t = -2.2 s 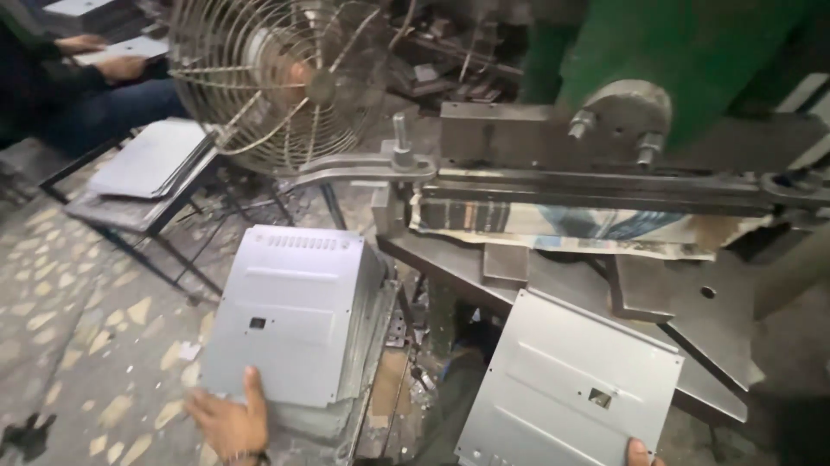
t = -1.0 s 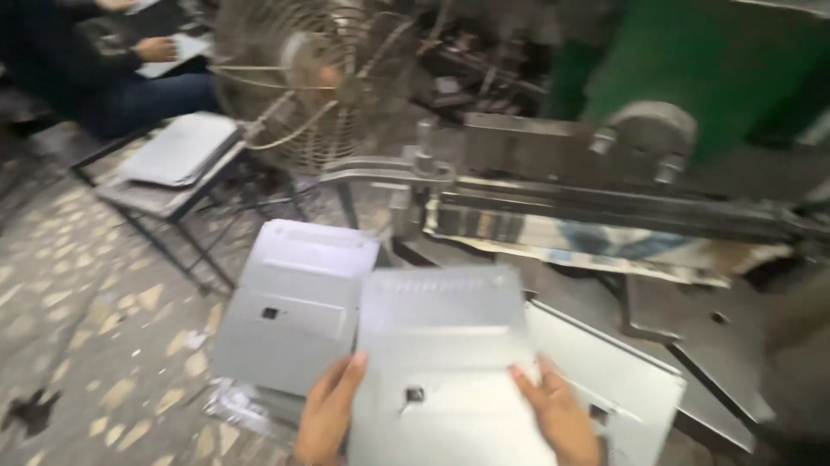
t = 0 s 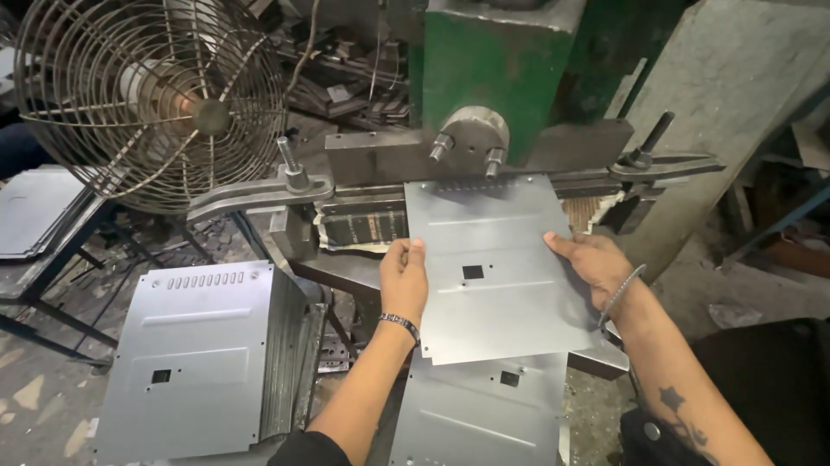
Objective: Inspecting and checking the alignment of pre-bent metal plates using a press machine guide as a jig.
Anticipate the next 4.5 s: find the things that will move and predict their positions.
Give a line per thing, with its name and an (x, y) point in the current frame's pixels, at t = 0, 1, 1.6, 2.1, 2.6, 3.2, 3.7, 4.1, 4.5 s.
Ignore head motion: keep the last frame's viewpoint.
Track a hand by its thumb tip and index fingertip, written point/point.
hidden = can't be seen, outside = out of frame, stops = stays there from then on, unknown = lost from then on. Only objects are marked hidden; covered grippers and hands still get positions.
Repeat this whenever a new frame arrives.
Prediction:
grey vented metal plate: (497, 265) (467, 302) (490, 267) (495, 268) (484, 299) (480, 383) (461, 418) stops
grey vented metal plate: (189, 356) (189, 356) (189, 356) (189, 356) (189, 356) (189, 356) (189, 356) (230, 429) (399, 315)
left hand: (418, 241)/(423, 255) (403, 248)/(358, 238) (422, 211)/(405, 213) (424, 211)/(416, 215) (416, 250)/(416, 250) (431, 336)/(413, 339) (107, 313)/(83, 328) (169, 447)/outside (321, 354)/(328, 359)
right hand: (549, 236)/(545, 244) (511, 235)/(510, 238) (527, 200)/(535, 210) (528, 202)/(541, 213) (537, 238)/(540, 239) (541, 349)/(590, 342) (516, 354)/(535, 345) (450, 362)/(460, 347) (479, 297)/(469, 311)

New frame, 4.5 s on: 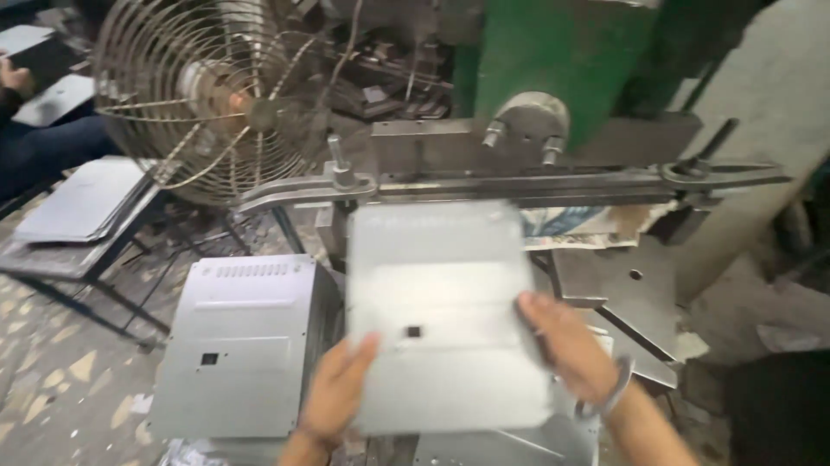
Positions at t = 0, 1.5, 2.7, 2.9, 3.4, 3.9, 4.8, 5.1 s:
grey vented metal plate: (444, 317) (525, 347) (550, 268) (549, 270) (532, 309) (521, 384) (477, 365) (477, 365)
grey vented metal plate: (237, 344) (237, 344) (237, 344) (237, 344) (237, 344) (237, 344) (253, 359) (238, 386)
left hand: (365, 351)/(371, 357) (434, 309)/(421, 267) (463, 234)/(469, 254) (462, 234)/(468, 254) (455, 300)/(448, 288) (444, 366)/(446, 362) (212, 393)/(145, 416) (161, 437)/(181, 421)
right hand: (528, 303)/(516, 317) (517, 333)/(518, 303) (584, 223)/(585, 241) (584, 224)/(589, 239) (585, 308)/(596, 301) (569, 392)/(610, 401) (612, 394)/(626, 391) (550, 377)/(557, 366)

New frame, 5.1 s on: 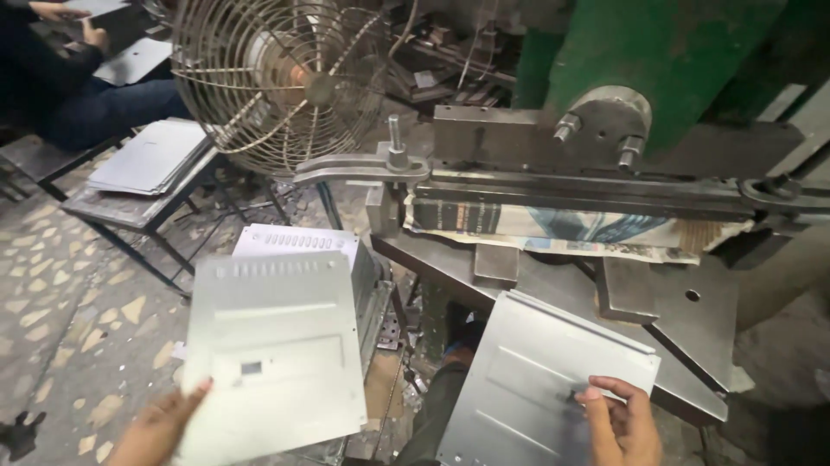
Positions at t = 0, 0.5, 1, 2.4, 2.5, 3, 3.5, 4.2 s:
grey vented metal plate: (275, 356) (315, 331) (441, 371) (664, 308) (678, 337) (613, 327) (627, 277) (626, 278)
left hand: (200, 394)/(218, 381) (337, 332)/(296, 308) (364, 340)/(337, 310) (543, 370)/(538, 349) (525, 391)/(520, 365) (508, 262)/(476, 252) (522, 223)/(518, 238) (522, 222)/(515, 242)
right hand: (594, 393)/(603, 382) (489, 370)/(487, 356) (506, 346)/(499, 340) (625, 260)/(642, 213) (563, 328)/(560, 257) (636, 260)/(627, 268) (653, 222)/(669, 226) (657, 219)/(669, 236)

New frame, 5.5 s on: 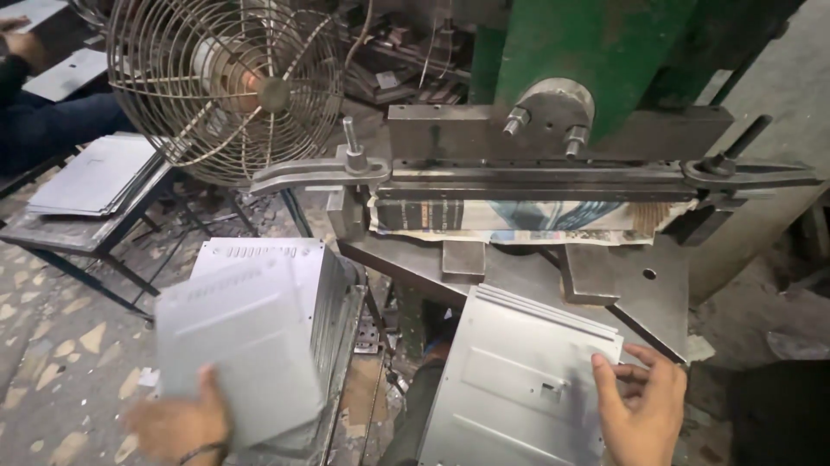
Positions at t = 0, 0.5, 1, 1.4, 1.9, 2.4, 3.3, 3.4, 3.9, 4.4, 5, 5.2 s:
grey vented metal plate: (240, 356) (342, 321) (559, 265) (564, 262) (558, 265) (599, 270) (559, 264) (561, 262) (560, 262) (559, 310) (530, 391) (531, 394)
left hand: (210, 371)/(148, 395) (259, 354)/(267, 338) (484, 249)/(483, 272) (482, 248)/(485, 268) (481, 251)/(482, 265) (473, 354)/(456, 334) (478, 216)/(489, 226) (479, 214)/(490, 225) (479, 208)/(488, 222) (467, 294)/(462, 281) (458, 357)/(447, 349) (465, 352)/(451, 346)
right hand: (596, 359)/(631, 348) (526, 329)/(511, 325) (613, 260)/(605, 267) (611, 259)/(602, 266) (610, 258)/(601, 265) (489, 344)/(470, 284) (599, 225)/(606, 237) (601, 223)/(609, 239) (600, 221)/(611, 236) (618, 310)/(627, 308) (592, 392)/(583, 394) (601, 386)/(582, 400)

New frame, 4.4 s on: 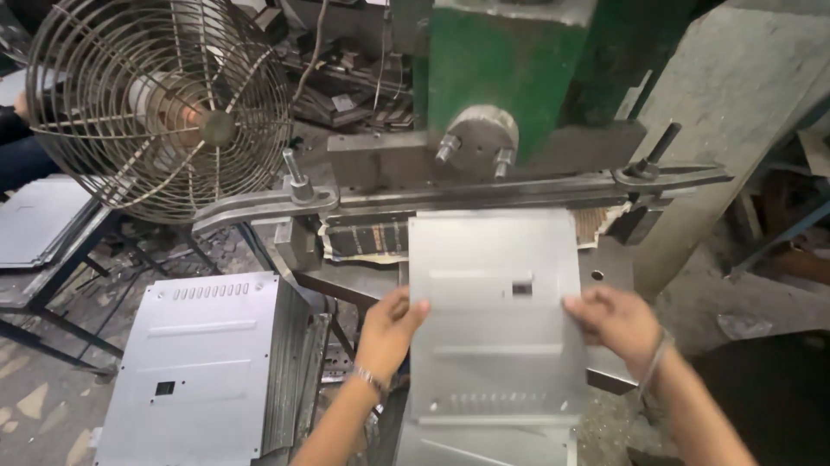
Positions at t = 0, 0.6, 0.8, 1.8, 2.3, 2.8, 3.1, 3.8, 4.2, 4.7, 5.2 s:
grey vented metal plate: (495, 315) (485, 396) (485, 399) (495, 438) stops
grey vented metal plate: (195, 370) (195, 370) (195, 370) (195, 370) (228, 443) (437, 308) (500, 273) (501, 274) (496, 330) (485, 316) (502, 272)
left hand: (425, 305)/(421, 293) (426, 368)/(415, 362) (432, 363)/(420, 359) (120, 286)/(123, 304) outside (364, 325)/(380, 324) (439, 276)/(449, 283) (437, 279)/(443, 284) (452, 412)/(453, 385) (399, 281)/(349, 268) (437, 248)/(441, 250)
right hand: (568, 306)/(577, 303) (556, 387)/(551, 390) (564, 380)/(550, 396) (624, 398)/(622, 397) (541, 389)/(536, 381) (518, 299)/(498, 310) (558, 263)/(555, 266) (552, 263)/(546, 269) (479, 303)/(478, 239) (517, 272)/(526, 266) (545, 222)/(544, 233)

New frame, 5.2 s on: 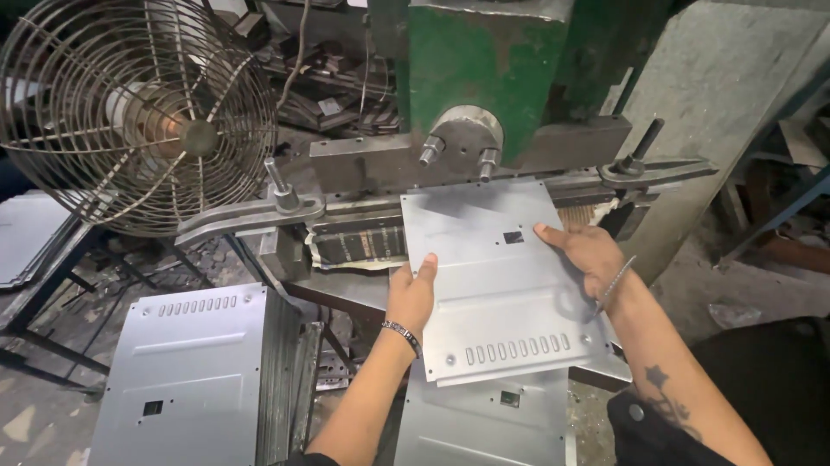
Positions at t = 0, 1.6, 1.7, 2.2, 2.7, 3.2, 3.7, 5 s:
grey vented metal plate: (497, 281) (486, 405) (486, 408) (466, 424) stops
grey vented metal plate: (184, 386) (184, 386) (184, 386) (199, 402) (312, 414) (489, 279) (490, 280) (482, 292)
left hand: (433, 256)/(437, 259) (425, 389)/(412, 373) (407, 373)/(393, 364) (130, 416)/(65, 443) outside/(268, 447) (427, 283)/(436, 293) (425, 284)/(436, 286) (411, 267)/(422, 267)
right hand: (539, 228)/(539, 239) (545, 393)/(586, 400) (554, 394)/(594, 397) (574, 405)/(588, 401) (488, 385)/(470, 378) (538, 246)/(536, 255) (536, 248)/(532, 253) (545, 246)/(531, 257)

